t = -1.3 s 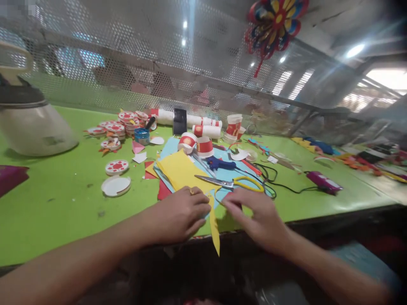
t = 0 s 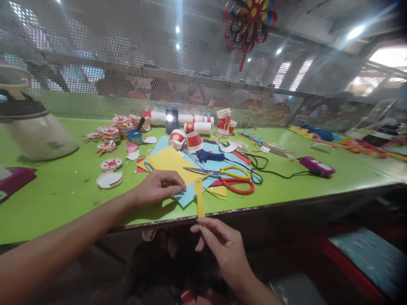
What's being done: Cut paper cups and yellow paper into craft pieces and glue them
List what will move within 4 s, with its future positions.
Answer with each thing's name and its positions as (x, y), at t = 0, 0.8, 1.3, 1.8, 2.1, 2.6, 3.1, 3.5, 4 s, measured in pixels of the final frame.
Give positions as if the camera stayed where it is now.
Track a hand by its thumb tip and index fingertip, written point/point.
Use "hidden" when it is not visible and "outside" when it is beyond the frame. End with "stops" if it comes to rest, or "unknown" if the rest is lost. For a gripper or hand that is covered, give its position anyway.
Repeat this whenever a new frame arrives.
yellow paper strip cutout: (200, 204) (207, 205) (208, 212) (207, 198) (201, 169) (186, 157) (183, 158) (188, 169) (191, 169)
left hand: (184, 189)/(185, 192) (188, 202)/(189, 211) (212, 203)/(207, 227) (211, 178)/(206, 195) (204, 154)/(202, 166) (188, 142)/(187, 151) (185, 145)/(186, 152) (193, 155)/(186, 164) (194, 155)/(187, 167)
right hand: (202, 230)/(196, 224) (211, 232)/(202, 224) (216, 254)/(200, 247) (223, 225)/(215, 214) (209, 168)/(205, 175) (183, 151)/(189, 162) (191, 148)/(191, 155) (194, 149)/(194, 154) (193, 151)/(196, 156)

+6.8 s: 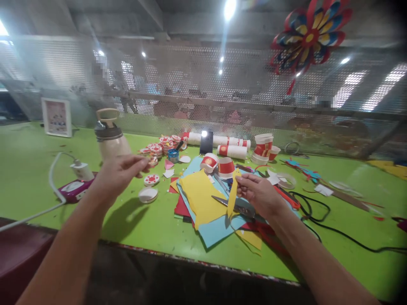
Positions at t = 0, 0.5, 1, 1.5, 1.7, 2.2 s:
yellow paper strip cutout: (233, 195) (231, 196) (228, 199) (228, 201) (225, 198) (224, 197)
left hand: (151, 162)/(151, 163) (146, 199)/(142, 184) (156, 197)/(154, 187) (161, 193)/(156, 179) (219, 186)/(215, 187) (237, 188)/(234, 197)

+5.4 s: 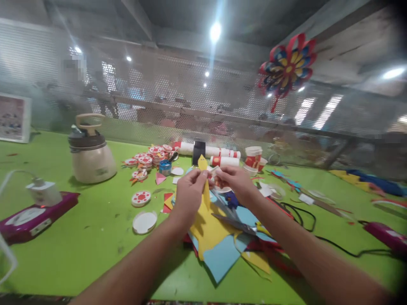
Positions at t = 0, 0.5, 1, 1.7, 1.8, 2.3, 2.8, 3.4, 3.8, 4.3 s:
yellow paper strip cutout: (205, 184) (222, 205) (225, 201) (226, 206) (225, 204) (222, 192) (222, 196) (219, 196) (220, 198) (220, 200)
scissors with red and yellow handles: (252, 230) (252, 230) (252, 230) (252, 230) (252, 230) (252, 230) (252, 230) (260, 234) (258, 234) (256, 235)
small white paper cup strip: (213, 173) (228, 194) (230, 194) (232, 197) (231, 198) (228, 187) (228, 192) stops
left hand: (211, 172)/(213, 180) (232, 197)/(225, 198) (227, 190)/(223, 193) (232, 195)/(227, 195) (232, 196)/(227, 197) (228, 188)/(220, 188) (231, 191)/(220, 190) (226, 192)/(217, 189) stops
right hand: (213, 170)/(213, 173) (228, 192)/(229, 198) (234, 191)/(235, 199) (237, 196)/(231, 202) (235, 196)/(230, 203) (259, 193)/(259, 201) (284, 246)/(276, 239) (280, 250)/(271, 240) (283, 255)/(263, 234) (286, 267)/(259, 242)

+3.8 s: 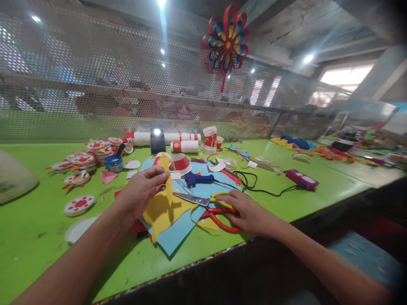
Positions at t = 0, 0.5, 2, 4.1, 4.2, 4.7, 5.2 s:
right hand: (229, 212)/(215, 201) (229, 221)/(211, 208) (226, 164)/(228, 162) (221, 231)/(208, 235) (225, 205)/(217, 211) (230, 202)/(224, 205) (223, 206)/(216, 208)

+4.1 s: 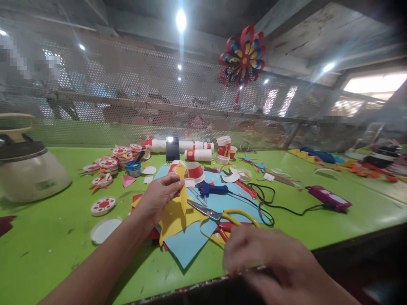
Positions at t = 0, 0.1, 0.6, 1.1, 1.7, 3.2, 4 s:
blue hot glue gun: (211, 190) (211, 190) (211, 190) (211, 190) (207, 188) (243, 161) (221, 182)
right hand: (241, 249)/(228, 252) (243, 220)/(234, 225) (246, 217)/(239, 219) (238, 220)/(231, 222) (210, 191)/(210, 187) (239, 169)/(239, 172) (221, 188)/(221, 197)

